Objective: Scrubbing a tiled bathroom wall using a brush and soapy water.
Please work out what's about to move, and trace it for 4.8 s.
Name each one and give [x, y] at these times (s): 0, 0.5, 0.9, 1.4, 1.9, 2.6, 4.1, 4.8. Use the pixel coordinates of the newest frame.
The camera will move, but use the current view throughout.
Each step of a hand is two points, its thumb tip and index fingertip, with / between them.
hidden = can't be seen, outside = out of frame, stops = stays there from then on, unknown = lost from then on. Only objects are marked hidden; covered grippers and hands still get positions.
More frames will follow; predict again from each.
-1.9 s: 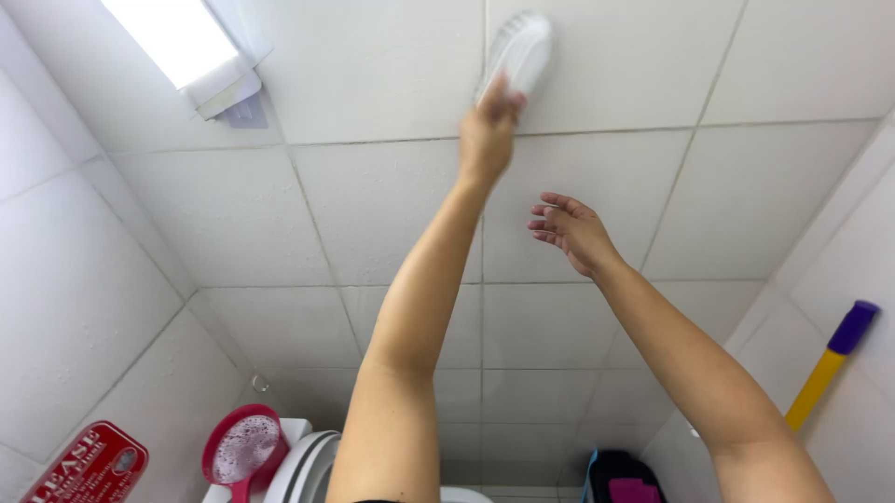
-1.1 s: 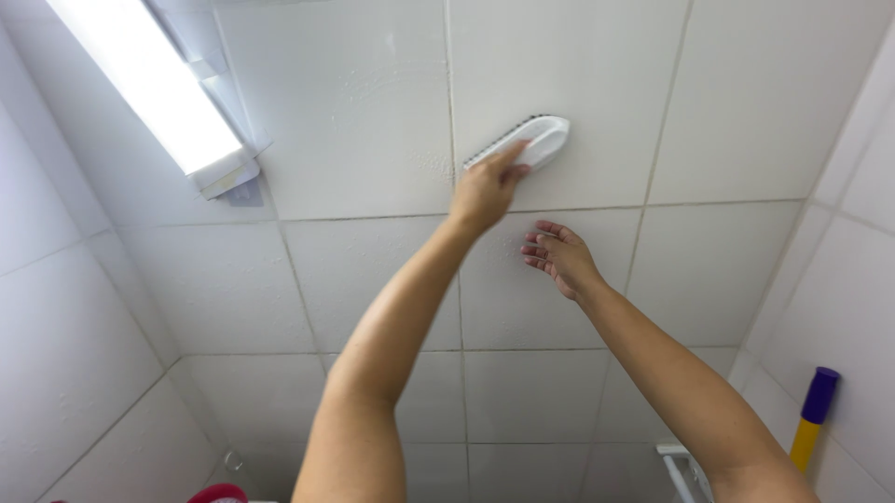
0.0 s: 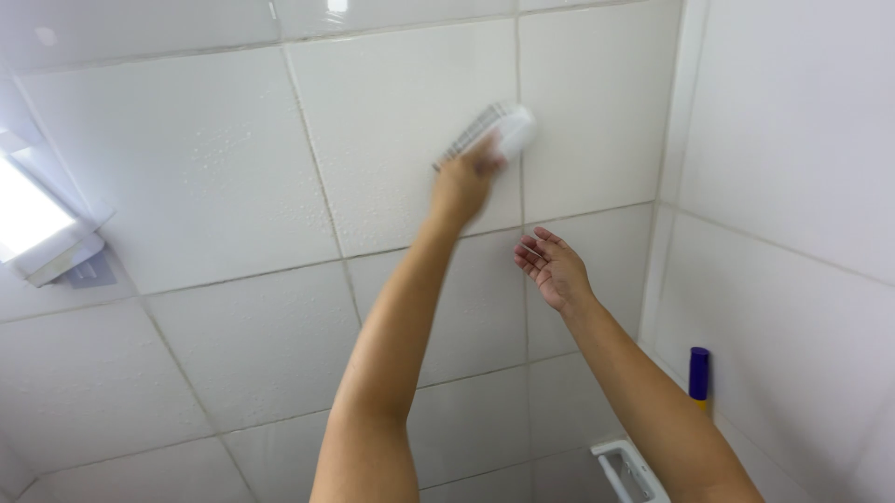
white scrub brush with dark bristles: [489, 140] [464, 42] [509, 51] [556, 79] [620, 163] [533, 235] outside outside
left hand: [500, 158]/[494, 139] [473, 64]/[460, 39] [510, 74]/[506, 40] [571, 94]/[564, 64] [638, 178]/[633, 151] [545, 255]/[534, 231] outside outside
right hand: [539, 241]/[534, 231] [566, 257]/[565, 245] [591, 252]/[591, 238] [611, 264]/[613, 251] [635, 273]/[636, 259] [606, 324]/[602, 314] [409, 481]/[400, 476] outside

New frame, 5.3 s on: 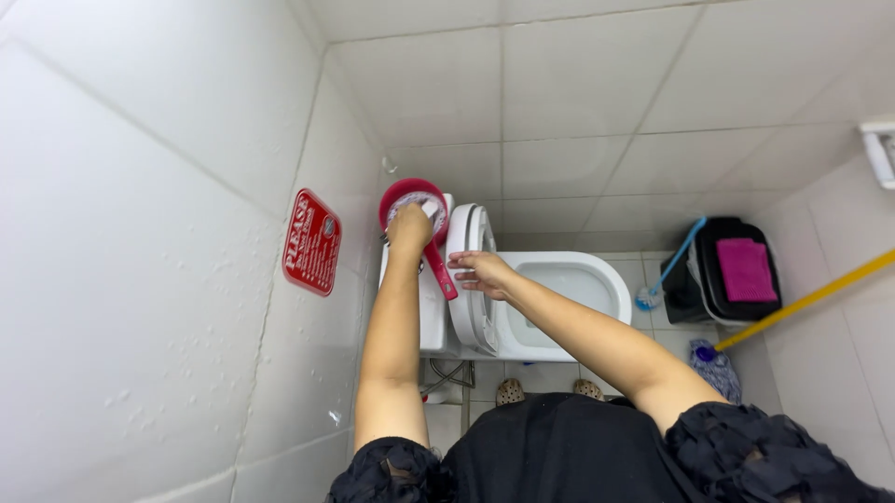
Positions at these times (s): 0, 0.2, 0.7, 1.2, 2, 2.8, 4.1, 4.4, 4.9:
white scrub brush with dark bristles: [421, 215] [436, 212] [552, 121] [664, 17] [677, 95] outside outside outside outside
left hand: [424, 214]/[418, 207] [436, 216]/[428, 208] [551, 136]/[540, 126] [649, 47]/[655, 34] [680, 111]/[677, 107] outside outside outside outside
right hand: [461, 258]/[452, 255] [473, 262]/[464, 261] [564, 194]/[552, 193] [688, 121]/[679, 115] [737, 115]/[736, 106] [793, 107]/[790, 98] [880, 136]/[868, 130] [894, 145]/[889, 134] outside

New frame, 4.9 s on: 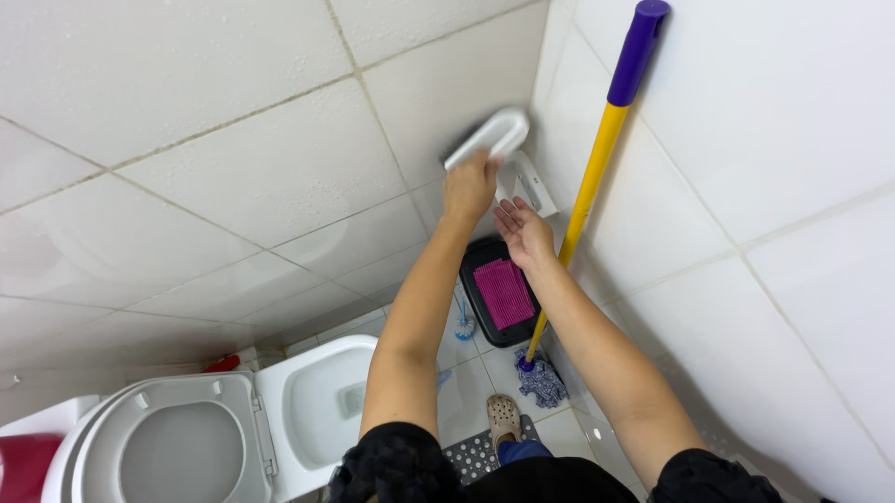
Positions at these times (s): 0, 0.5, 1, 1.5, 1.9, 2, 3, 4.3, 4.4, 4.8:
white scrub brush with dark bristles: [488, 140] [479, 175] [303, 266] [64, 455] [75, 412] [84, 409] [105, 237] [60, 225] [134, 245] [87, 204]
left hand: [498, 158]/[492, 158] [490, 190]/[484, 189] [320, 281]/[313, 280] [72, 480]/[57, 466] [66, 430]/[62, 409] [68, 423]/[69, 404] [116, 256]/[125, 250] [91, 252]/[88, 248] [155, 265]/[155, 262] [112, 234]/[105, 227]
right hand: [514, 210]/[512, 196] [510, 231]/[504, 223] [403, 284]/[394, 274] [206, 403]/[195, 394] [153, 447]/[148, 439] [155, 447]/[149, 439] [260, 263]/[250, 255] [256, 267]/[250, 260] [255, 270]/[248, 261] [253, 261]/[246, 251]

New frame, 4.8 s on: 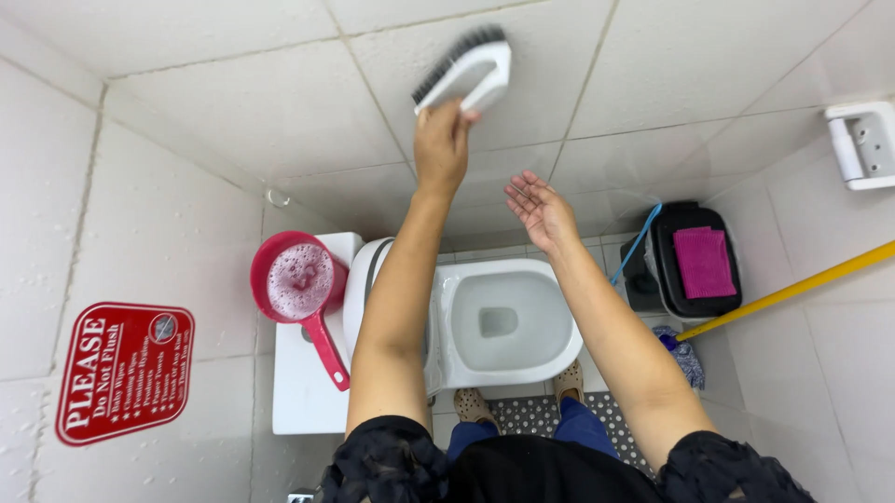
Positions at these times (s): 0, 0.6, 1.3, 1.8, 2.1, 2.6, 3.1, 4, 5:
white scrub brush with dark bristles: [464, 74] [582, 70] [346, 198] [313, 252] [307, 259] [344, 92] [320, 40] [342, 135] [399, 149]
left hand: [470, 114]/[465, 104] [583, 109]/[579, 102] [353, 205]/[341, 208] [336, 235]/[322, 231] [315, 244]/[286, 224] [351, 114]/[351, 110] [334, 67]/[333, 64] [336, 149]/[340, 145] [392, 159]/[391, 149]
right hand: [534, 186]/[524, 173] [589, 181]/[581, 168] [485, 195]/[471, 186] [366, 250]/[355, 244] [377, 255]/[370, 251] [437, 144]/[426, 136] [445, 119]/[436, 112] [440, 111]/[427, 105] [468, 161]/[460, 158]

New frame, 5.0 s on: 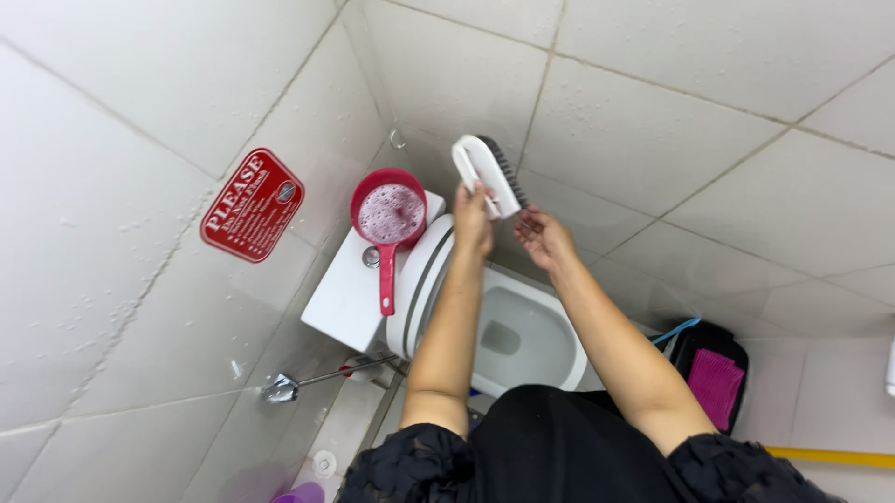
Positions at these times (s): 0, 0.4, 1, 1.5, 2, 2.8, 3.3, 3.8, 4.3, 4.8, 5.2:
white scrub brush with dark bristles: [487, 176] [391, 224] [423, 231] [737, 212] [780, 231] [689, 252] [766, 259] [865, 250] outside outside [803, 293]
left hand: [477, 181]/[480, 173] [389, 228]/[378, 211] [428, 232]/[415, 221] [720, 230]/[716, 209] [761, 252]/[770, 246] [681, 269]/[681, 266] [751, 280]/[754, 279] [847, 275]/[851, 269] [886, 273]/[887, 265] outside [797, 310]/[790, 304]
right hand: [537, 212]/[531, 205] [427, 239]/[418, 231] [456, 269]/[452, 263] [685, 276]/[678, 261] [779, 289]/[776, 274] [768, 293]/[767, 281] [775, 307]/[775, 295] [790, 312]/[788, 299] [813, 317]/[811, 303] [823, 330]/[822, 317] [792, 334]/[792, 322]

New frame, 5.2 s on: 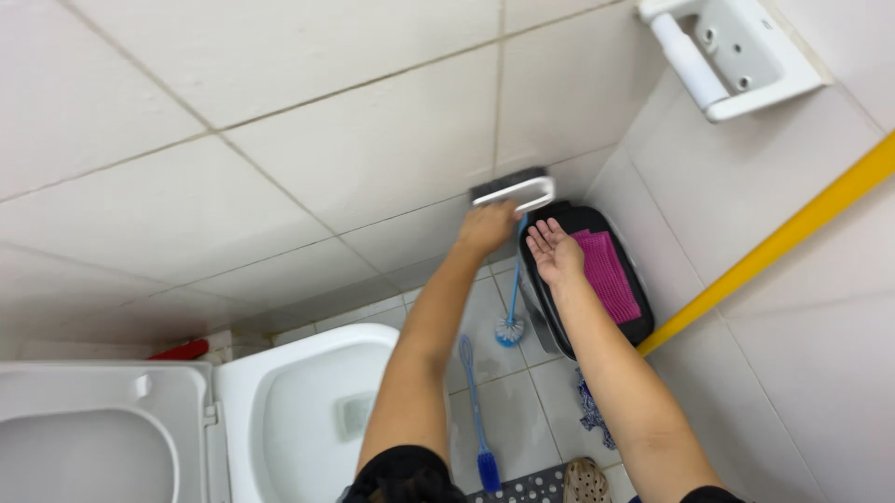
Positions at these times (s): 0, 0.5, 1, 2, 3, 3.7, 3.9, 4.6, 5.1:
white scrub brush with dark bristles: [513, 191] [362, 229] [109, 223] [150, 196] [93, 454] outside outside outside outside
left hand: [519, 214]/[513, 210] [369, 254]/[363, 255] [153, 250]/[172, 251] [168, 230]/[188, 223] [86, 479]/[113, 453] outside outside outside outside
right hand: [552, 231]/[549, 216] [428, 234]/[426, 218] [347, 251]/[340, 235] [362, 249]/[357, 237] [264, 358]/[254, 342] outside outside outside outside

